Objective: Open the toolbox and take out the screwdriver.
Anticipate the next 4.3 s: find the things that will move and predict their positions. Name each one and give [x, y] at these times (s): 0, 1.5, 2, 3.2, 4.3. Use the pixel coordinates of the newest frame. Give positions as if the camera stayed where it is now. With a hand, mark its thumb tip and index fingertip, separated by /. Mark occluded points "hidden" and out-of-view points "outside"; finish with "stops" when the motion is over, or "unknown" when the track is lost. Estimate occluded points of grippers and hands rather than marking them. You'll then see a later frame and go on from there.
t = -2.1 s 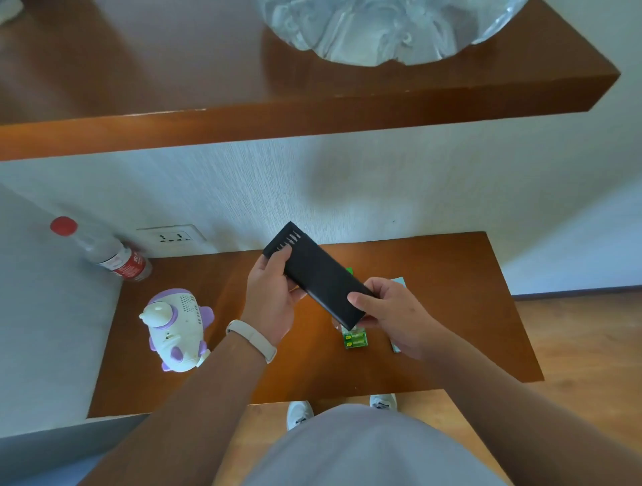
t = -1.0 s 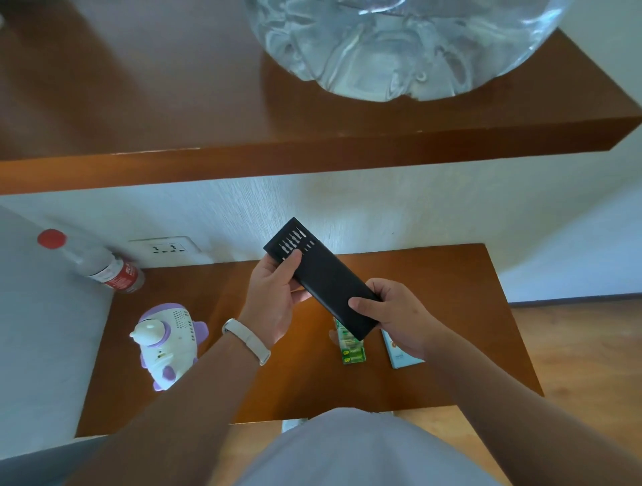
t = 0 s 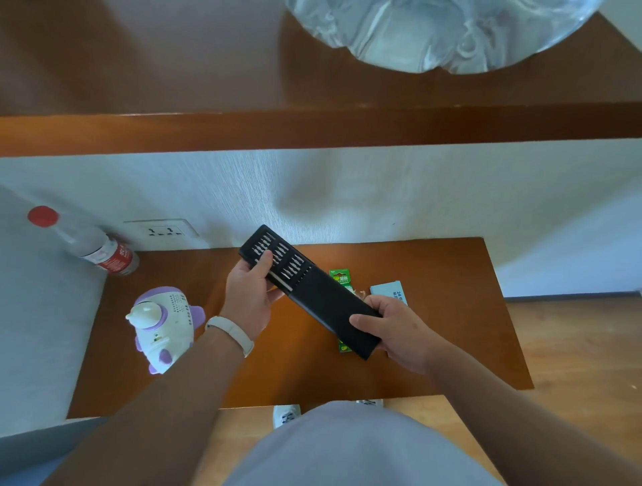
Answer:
black toolbox cover sleeve: [337, 312] [295, 328] [295, 320] hidden [273, 313]
black screwdriver bit tray: [278, 261] [227, 311] [223, 319] [309, 309] [344, 313]
silver screwdriver handle: [281, 282] [221, 328] [215, 335] [297, 318] [330, 318]
left hand: [268, 254]/[272, 250] [210, 294]/[216, 287] [207, 301]/[213, 293] [293, 296]/[307, 285] [331, 296]/[342, 290]
right hand: [345, 317]/[345, 314] [304, 342]/[299, 331] [291, 334]/[301, 322] [308, 298]/[302, 291] [341, 299]/[339, 294]

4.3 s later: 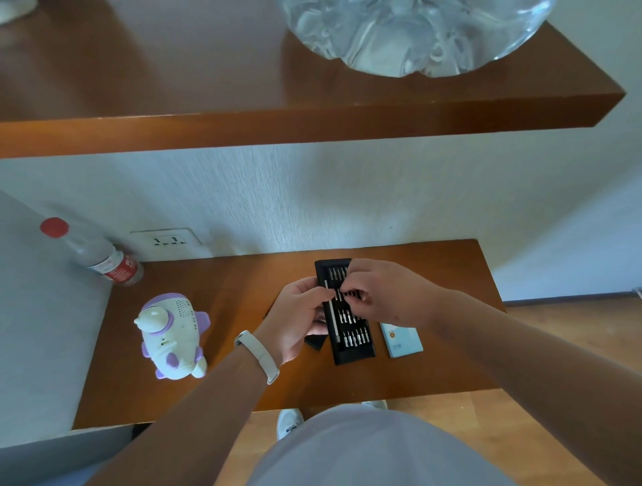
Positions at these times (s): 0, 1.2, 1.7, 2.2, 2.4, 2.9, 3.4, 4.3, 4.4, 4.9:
black screwdriver bit tray: [345, 311] [346, 325] [349, 326] [348, 328] [348, 326] [346, 318] [348, 314] [360, 317] [362, 318] [364, 308]
silver screwdriver handle: [332, 316] [334, 328] [334, 327] [334, 330] [334, 329] [332, 320] [333, 315] [344, 324] [346, 325] [349, 320]
left hand: [332, 295]/[343, 288] [336, 306]/[347, 300] [337, 306]/[349, 300] [337, 307]/[348, 301] [337, 305]/[349, 300] [333, 300]/[347, 295] [334, 293]/[351, 290] [338, 300]/[339, 284] [340, 300]/[342, 286] [348, 294]/[346, 284]
right hand: [342, 296]/[340, 292] [347, 309]/[346, 308] [355, 322]/[355, 317] [347, 311]/[342, 307] [348, 308]/[346, 308] [371, 284]/[365, 290] [363, 292]/[343, 303] [363, 297]/[356, 301] [365, 298]/[358, 301] [368, 289]/[363, 292]

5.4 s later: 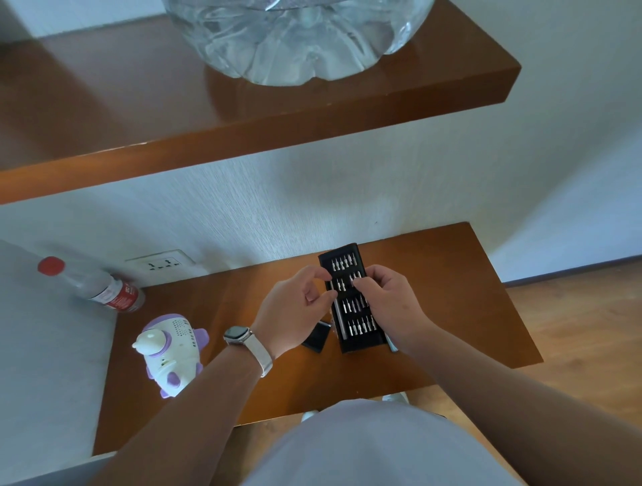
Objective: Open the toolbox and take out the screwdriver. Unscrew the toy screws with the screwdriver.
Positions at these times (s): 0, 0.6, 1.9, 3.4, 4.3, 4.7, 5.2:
black screwdriver bit tray: [352, 298] [350, 291] [347, 297] [270, 356] [285, 374] stops
silver screwdriver handle: [339, 313] [338, 307] [330, 315] [216, 378] [264, 327] [292, 313] [309, 310]
left hand: [332, 289]/[331, 279] [331, 284]/[327, 267] [331, 297]/[329, 294] [213, 362]/[218, 355] [266, 313]/[269, 307] [293, 300]/[298, 295] [310, 295]/[315, 291]
right hand: [353, 279]/[350, 282] [353, 273]/[349, 275] [349, 280]/[348, 281] [266, 346]/[279, 346] [306, 322]/[293, 310] [315, 312]/[322, 305] [336, 314]/[330, 304]

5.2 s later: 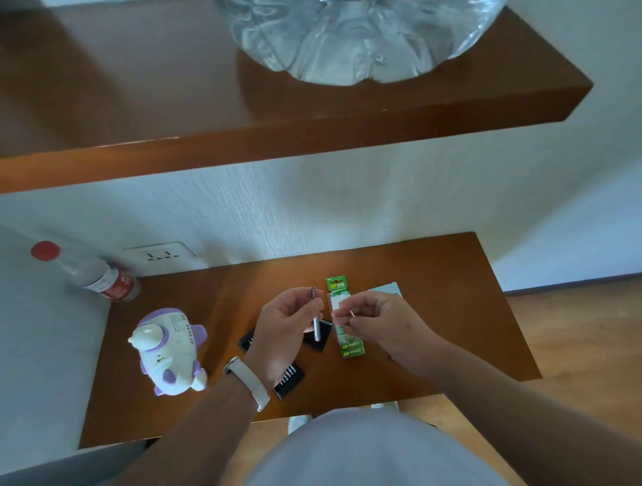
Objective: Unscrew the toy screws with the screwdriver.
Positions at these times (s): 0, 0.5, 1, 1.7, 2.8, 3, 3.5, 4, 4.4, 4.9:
silver screwdriver handle: [316, 315] [313, 321] [319, 316] [336, 329] [350, 337] [350, 338] [356, 317] [325, 319] [248, 339] [143, 357]
small metal screwdriver bit: [352, 314] [328, 325] [350, 304] [366, 322] [378, 330] [377, 329] [370, 306] [311, 300] [213, 335] [116, 350]
left hand: [317, 300]/[323, 295] [318, 303]/[326, 299] [328, 311]/[342, 305] [345, 327]/[358, 321] [363, 331]/[373, 330] [364, 332]/[372, 329] [362, 315]/[366, 311] [322, 311]/[331, 311] [237, 332]/[236, 334] [130, 361]/[128, 357]
right hand: [344, 321]/[337, 310] [335, 314]/[336, 314] [343, 310]/[348, 307] [360, 329]/[359, 325] [377, 333]/[379, 336] [375, 332]/[377, 337] [372, 329]/[366, 311] [330, 334]/[330, 332] [237, 342]/[238, 343] [138, 362]/[138, 362]

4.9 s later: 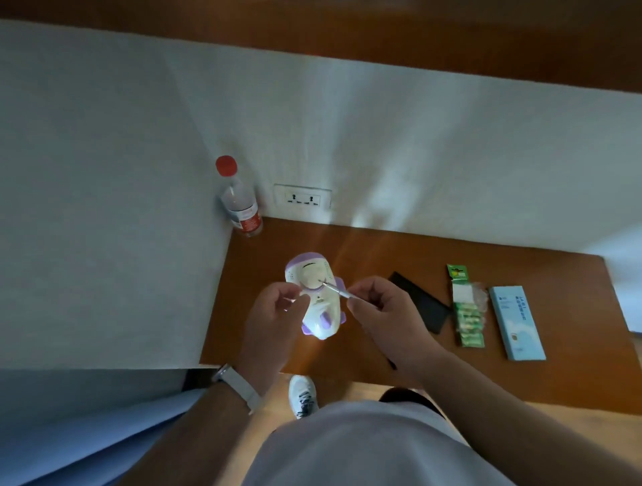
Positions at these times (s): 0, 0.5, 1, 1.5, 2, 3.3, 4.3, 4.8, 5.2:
silver screwdriver handle: [349, 295] [335, 274] [330, 260] [361, 236] [385, 257] [366, 280] [384, 267] stops
small metal screwdriver bit: [322, 282] [319, 265] [310, 248] [341, 221] [335, 241] [325, 271] [347, 263] [345, 261] [341, 260]
white and purple toy: [315, 294] [314, 294] [319, 289] [310, 262] [299, 229] [291, 253] [315, 240] [314, 237] [308, 235]
left hand: [304, 295]/[300, 290] [305, 285]/[296, 286] [324, 290]/[310, 284] [314, 268]/[295, 246] [308, 228]/[274, 209] [312, 262]/[268, 220] [338, 252]/[294, 206] [336, 249]/[294, 202] [329, 249]/[289, 199]
right hand: [345, 299]/[343, 298] [334, 277]/[330, 278] [329, 269]/[327, 267] [366, 243]/[359, 242] [372, 259]/[365, 255] [352, 274]/[374, 296] [370, 260]/[387, 277] [369, 266]/[387, 277] [368, 269]/[379, 274]

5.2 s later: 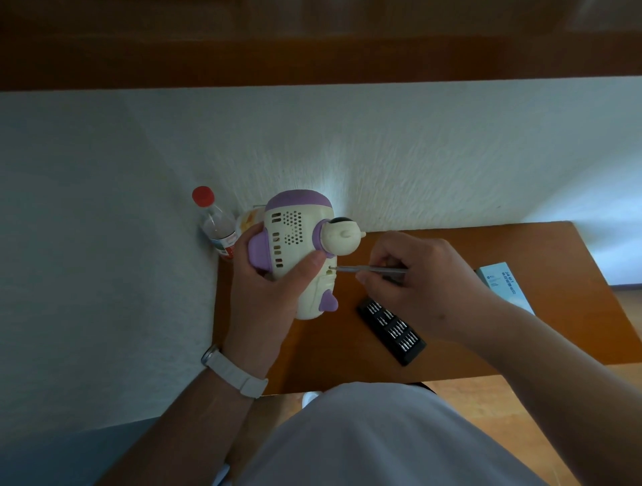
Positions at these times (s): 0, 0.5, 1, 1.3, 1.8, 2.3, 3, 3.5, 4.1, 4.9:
silver screwdriver handle: [375, 270] [373, 273] [368, 268] [373, 267] [381, 267] [435, 252] [494, 244] [511, 233] [497, 220] [494, 221]
small metal screwdriver bit: [334, 269] [332, 272] [329, 266] [334, 266] [341, 266] [391, 252] [450, 248] [465, 234] [454, 223] [452, 223]
white and purple toy: [299, 251] [299, 252] [296, 248] [300, 248] [308, 246] [354, 232] [409, 228] [425, 217] [424, 204] [424, 205]
left hand: [321, 260]/[273, 219] [320, 264]/[274, 222] [317, 258]/[271, 215] [323, 259]/[278, 217] [331, 257]/[284, 210] [383, 237]/[323, 194] [434, 234]/[378, 194] [452, 223]/[393, 184] [448, 208]/[395, 172] [447, 208]/[395, 174]
right hand: [362, 272]/[373, 275] [359, 272]/[375, 281] [352, 263]/[372, 281] [358, 267]/[374, 273] [368, 255]/[389, 282] [416, 253]/[431, 257] [474, 245]/[488, 250] [505, 229]/[498, 243] [482, 223]/[488, 223] [480, 223]/[492, 225]

